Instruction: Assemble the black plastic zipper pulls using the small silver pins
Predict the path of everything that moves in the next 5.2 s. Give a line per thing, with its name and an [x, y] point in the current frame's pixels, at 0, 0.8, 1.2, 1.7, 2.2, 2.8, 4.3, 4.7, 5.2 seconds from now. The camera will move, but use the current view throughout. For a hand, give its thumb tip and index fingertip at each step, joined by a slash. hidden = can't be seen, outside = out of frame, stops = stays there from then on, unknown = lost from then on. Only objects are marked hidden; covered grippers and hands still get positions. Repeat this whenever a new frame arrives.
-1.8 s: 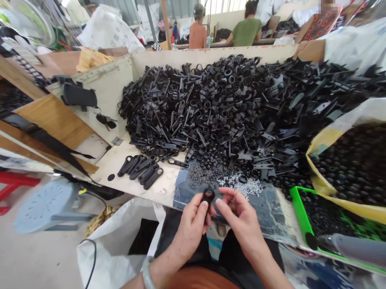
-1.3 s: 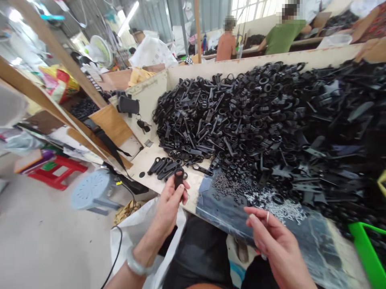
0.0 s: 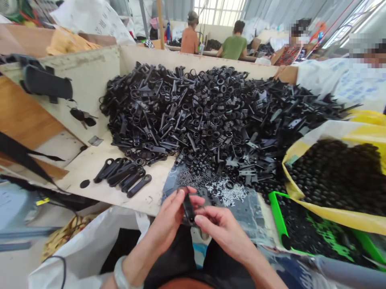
black plastic pull with ring end: [188, 206] [193, 213] [195, 220] [195, 227] [197, 232] [198, 231] [188, 237] [188, 243] [182, 211]
thin pin tool: hidden hidden hidden [209, 223] hidden hidden hidden hidden [221, 198]
small black ring insert: hidden [227, 195] [202, 215] [202, 222] [204, 223] [204, 221] hidden hidden hidden
left hand: [184, 189]/[193, 191] [203, 206]/[197, 205] [200, 224]/[205, 214] [198, 233]/[208, 220] [209, 237]/[210, 220] [207, 227]/[209, 219] [204, 242]/[201, 228] [205, 245]/[202, 233] [193, 214]/[190, 217]
right hand: [198, 214]/[197, 221] [231, 195]/[223, 189] [210, 220]/[200, 211] [210, 224]/[202, 218] [210, 225]/[206, 222] [211, 229]/[207, 220] [196, 222]/[188, 220] [196, 229]/[187, 220] [213, 200]/[209, 197]

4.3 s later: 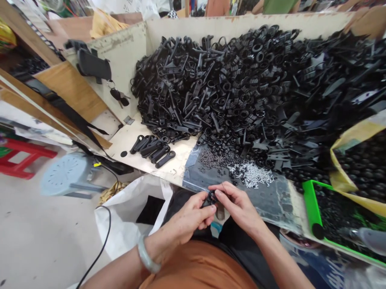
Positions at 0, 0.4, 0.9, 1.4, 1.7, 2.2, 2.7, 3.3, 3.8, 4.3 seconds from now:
black plastic pull with ring end: [208, 201] [208, 206] [203, 181] [214, 174] [211, 177] [197, 170] [209, 183] [191, 174] [198, 178] [203, 181]
thin pin tool: hidden hidden [243, 175] [228, 169] [230, 171] [219, 178] [230, 173] hidden hidden hidden
left hand: [222, 208]/[219, 199] [224, 209]/[220, 202] [213, 185]/[210, 188] [213, 176]/[211, 179] [207, 177]/[207, 182] [210, 168]/[203, 177] [210, 182]/[210, 186] [205, 172]/[200, 179] [213, 176]/[209, 183] [220, 179]/[215, 186]
right hand: [216, 191]/[208, 190] [216, 197]/[207, 190] [234, 176]/[230, 173] [227, 169]/[228, 174] [229, 168]/[228, 174] [220, 175]/[216, 178] [215, 176]/[214, 183] [218, 171]/[215, 172] [219, 174]/[218, 175] [221, 180]/[220, 179]

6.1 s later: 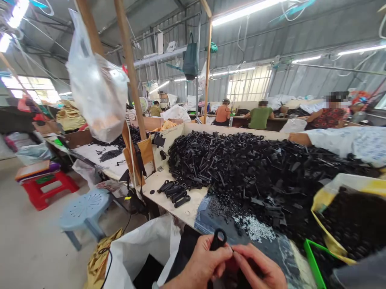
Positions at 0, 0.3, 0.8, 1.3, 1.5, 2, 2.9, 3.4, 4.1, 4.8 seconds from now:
black plastic pull with ring end: [217, 242] [220, 239] [222, 255] [221, 256] [220, 249] [217, 233] [209, 222] stops
left hand: [234, 246]/[228, 251] [235, 244]/[227, 250] [234, 258]/[233, 260] [228, 276]/[231, 263] [225, 268]/[228, 256] [221, 245]/[223, 240] [214, 220]/[214, 228] stops
right hand: [234, 254]/[229, 251] [237, 250]/[233, 243] [240, 259]/[237, 258] [231, 258]/[228, 254] [228, 250]/[225, 248] [224, 235]/[220, 239] [238, 236]/[228, 228] [225, 230]/[217, 222] [224, 229]/[215, 224] [228, 234]/[216, 226]

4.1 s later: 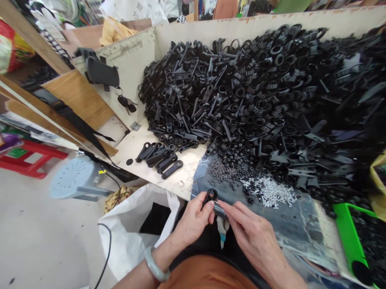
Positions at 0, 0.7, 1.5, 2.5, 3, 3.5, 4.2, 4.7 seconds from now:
black plastic pull with ring end: [209, 199] [209, 199] [216, 205] [196, 196] [178, 176] [199, 184] [200, 182] [211, 182]
thin pin tool: [218, 205] [217, 204] [226, 213] [253, 160] [263, 141] [281, 147] [270, 152] [262, 152]
black plastic pull half: hidden hidden hidden hidden hidden [261, 143] [273, 157] [268, 159]
left hand: [215, 201]/[215, 206] [216, 201]/[216, 206] [225, 210]/[223, 212] [207, 196]/[208, 198] [188, 171]/[186, 168] [210, 179]/[206, 176] [206, 177]/[206, 173] [217, 178]/[217, 173]
right hand: [231, 212]/[217, 202] [236, 213]/[219, 202] [239, 226]/[224, 210] [237, 199]/[227, 194] [261, 144]/[259, 150] [271, 150]/[263, 157] [269, 152]/[265, 151] [264, 155]/[261, 155]

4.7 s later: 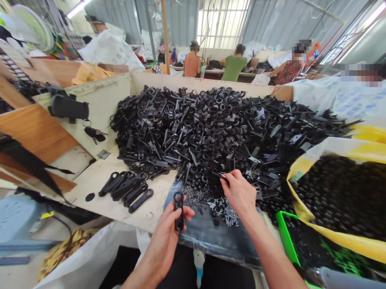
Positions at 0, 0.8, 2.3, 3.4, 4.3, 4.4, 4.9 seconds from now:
black plastic pull with ring end: [179, 211] [181, 213] [187, 244] [118, 185] hidden hidden hidden
black plastic pull with ring end: hidden hidden hidden [197, 167] [182, 236] [182, 236] [184, 233]
thin pin tool: [223, 176] hidden [201, 232] [207, 168] [219, 193] [218, 198] [206, 242]
black plastic pull half: [227, 181] [189, 223] hidden hidden hidden hidden hidden
left hand: [183, 207]/[185, 200] [185, 217]/[189, 205] [195, 256]/[200, 259] [137, 195]/[140, 180] [185, 216]/[194, 213] [183, 215]/[194, 213] [189, 216]/[193, 211]
right hand: [223, 178]/[222, 179] [191, 229]/[188, 219] [181, 245]/[178, 237] [198, 172]/[200, 181] [217, 191]/[215, 190] [218, 192]/[217, 192] [196, 232]/[190, 225]

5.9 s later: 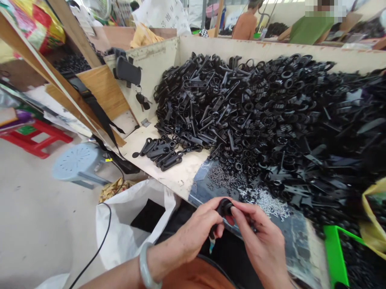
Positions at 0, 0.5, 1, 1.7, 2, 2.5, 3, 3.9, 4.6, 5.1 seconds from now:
black plastic pull with ring end: [221, 213] [222, 214] [219, 209] [205, 218] [198, 231] [218, 194] [213, 190] [202, 205] [207, 207] [210, 210]
thin pin tool: [250, 222] [248, 218] [247, 214] [233, 211] [235, 205] [239, 198] [236, 197] [230, 231] [254, 226] hidden
left hand: [223, 219]/[236, 206] [230, 215]/[238, 215] [217, 214]/[221, 192] [218, 222]/[214, 216] [214, 232]/[210, 229] [215, 193]/[219, 195] [218, 190]/[219, 195] [222, 210]/[215, 213] [228, 213]/[220, 214] [230, 210]/[214, 218]
right hand: [234, 210]/[230, 205] [233, 216]/[234, 214] [228, 206]/[223, 201] [217, 209]/[210, 200] [209, 223]/[203, 212] [235, 193]/[235, 198] [233, 193]/[233, 197] [229, 214]/[220, 214] [228, 216]/[225, 216] [231, 215]/[228, 211]

